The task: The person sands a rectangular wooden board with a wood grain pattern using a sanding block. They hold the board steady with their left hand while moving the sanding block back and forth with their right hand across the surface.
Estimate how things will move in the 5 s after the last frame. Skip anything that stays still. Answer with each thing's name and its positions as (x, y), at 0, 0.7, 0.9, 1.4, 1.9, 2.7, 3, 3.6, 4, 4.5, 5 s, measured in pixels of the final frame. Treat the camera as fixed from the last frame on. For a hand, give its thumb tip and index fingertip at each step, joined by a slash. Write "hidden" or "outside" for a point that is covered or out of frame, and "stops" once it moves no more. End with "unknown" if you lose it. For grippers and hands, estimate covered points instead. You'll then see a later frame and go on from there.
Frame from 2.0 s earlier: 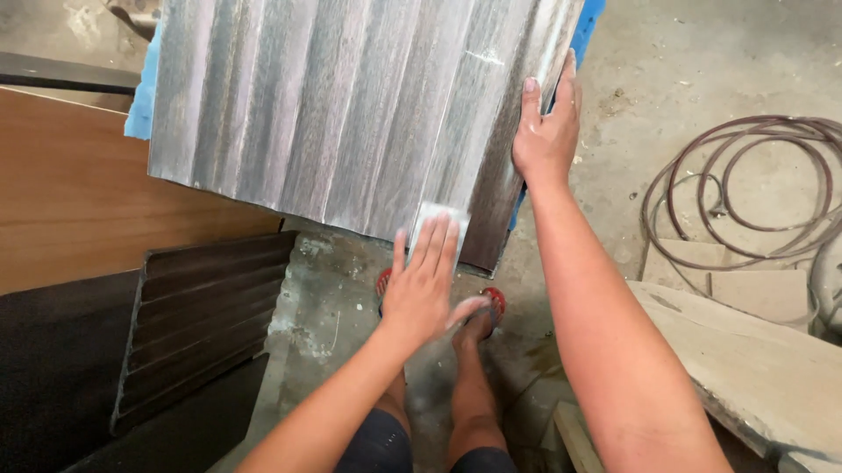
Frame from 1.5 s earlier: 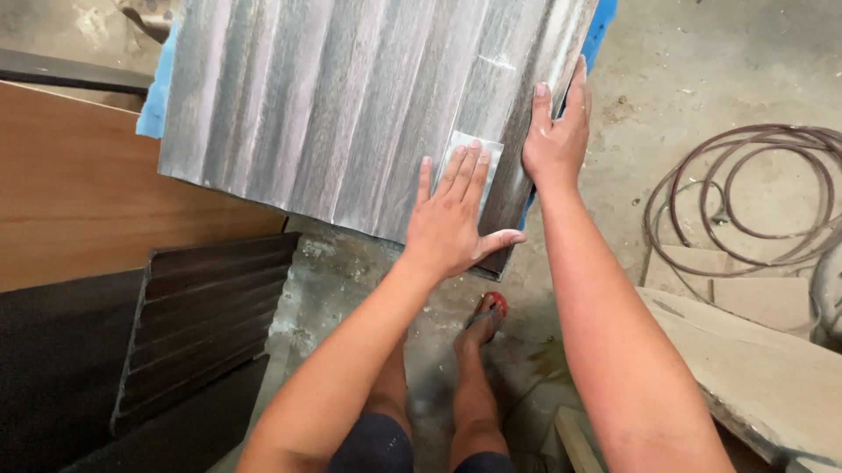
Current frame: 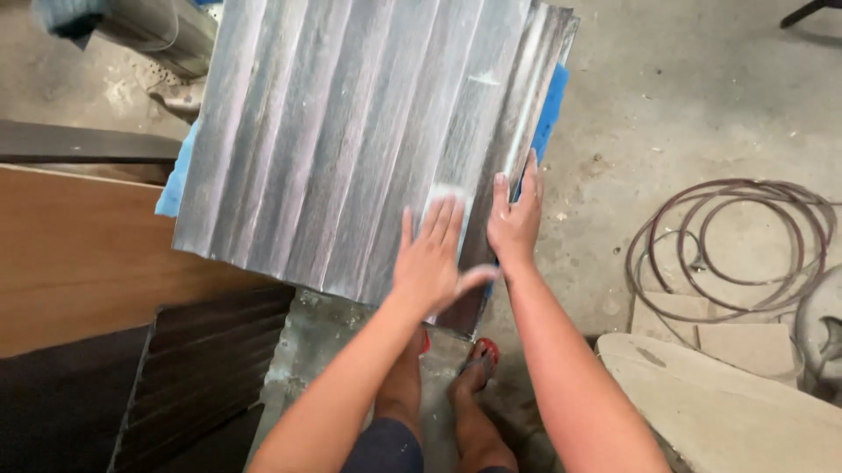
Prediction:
small folded gray sandpaper pad: (446, 210) (502, 2) (491, 46) outside outside (453, 204) (456, 195) (437, 268) (406, 383) outside (484, 392)
left hand: (497, 282)/(461, 206) (565, 53)/(519, 1) (546, 114)/(503, 47) (570, 40)/outside (568, 38)/outside (494, 298)/(460, 223) (499, 281)/(463, 211) (461, 361)/(443, 274) (388, 405)/(401, 386) outside (302, 369)/(306, 334)
right hand: (499, 179)/(532, 155) (502, 180)/(533, 155) (503, 178)/(534, 154) (502, 175)/(535, 150) (502, 177)/(534, 153) (506, 172)/(533, 149) (508, 174)/(535, 150) (511, 169)/(534, 148) (494, 258)/(521, 218) outside (466, 409)/(483, 370)

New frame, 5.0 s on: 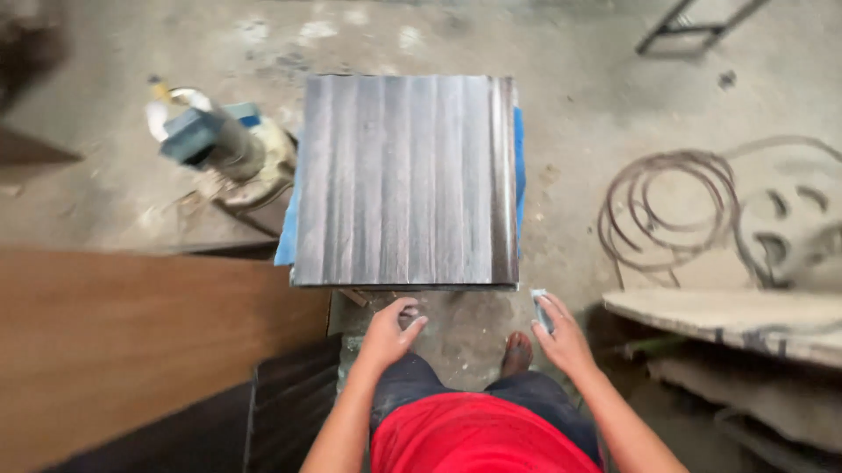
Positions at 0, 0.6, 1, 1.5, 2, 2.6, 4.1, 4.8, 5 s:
small folded gray sandpaper pad: (542, 310) (501, 361) (499, 313) (479, 284) (480, 272) (477, 279) (475, 249) (481, 221) (483, 274)
left hand: (425, 322)/(417, 304) (464, 312)/(483, 283) (445, 320)/(475, 276) (454, 178)/(446, 142) (443, 173)/(431, 141) stops
right hand: (535, 324)/(536, 298) (485, 376)/(500, 352) (485, 327)/(499, 304) (466, 299)/(476, 278) (465, 289)/(473, 265) (462, 295)/(471, 274) (459, 258)/(466, 244) (467, 234)/(473, 216) (468, 286)/(474, 268)

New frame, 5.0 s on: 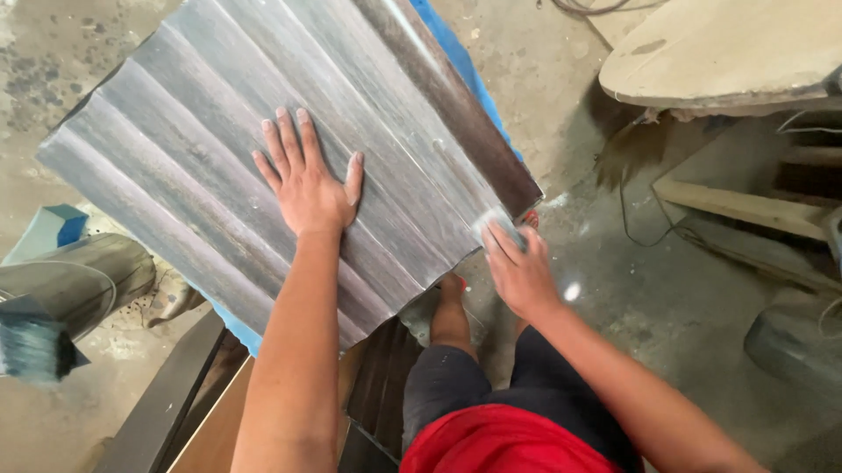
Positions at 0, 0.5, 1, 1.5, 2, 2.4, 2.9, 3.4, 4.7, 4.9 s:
small folded gray sandpaper pad: (497, 230) (467, 193) (448, 149) (428, 122) (412, 103) (449, 162) outside outside outside outside
right hand: (490, 255)/(482, 232) (463, 219)/(451, 197) (445, 182)/(435, 152) (426, 153)/(414, 125) (409, 139)/(395, 105) (446, 191)/(433, 158) outside (309, 19)/outside outside (281, 12)/outside

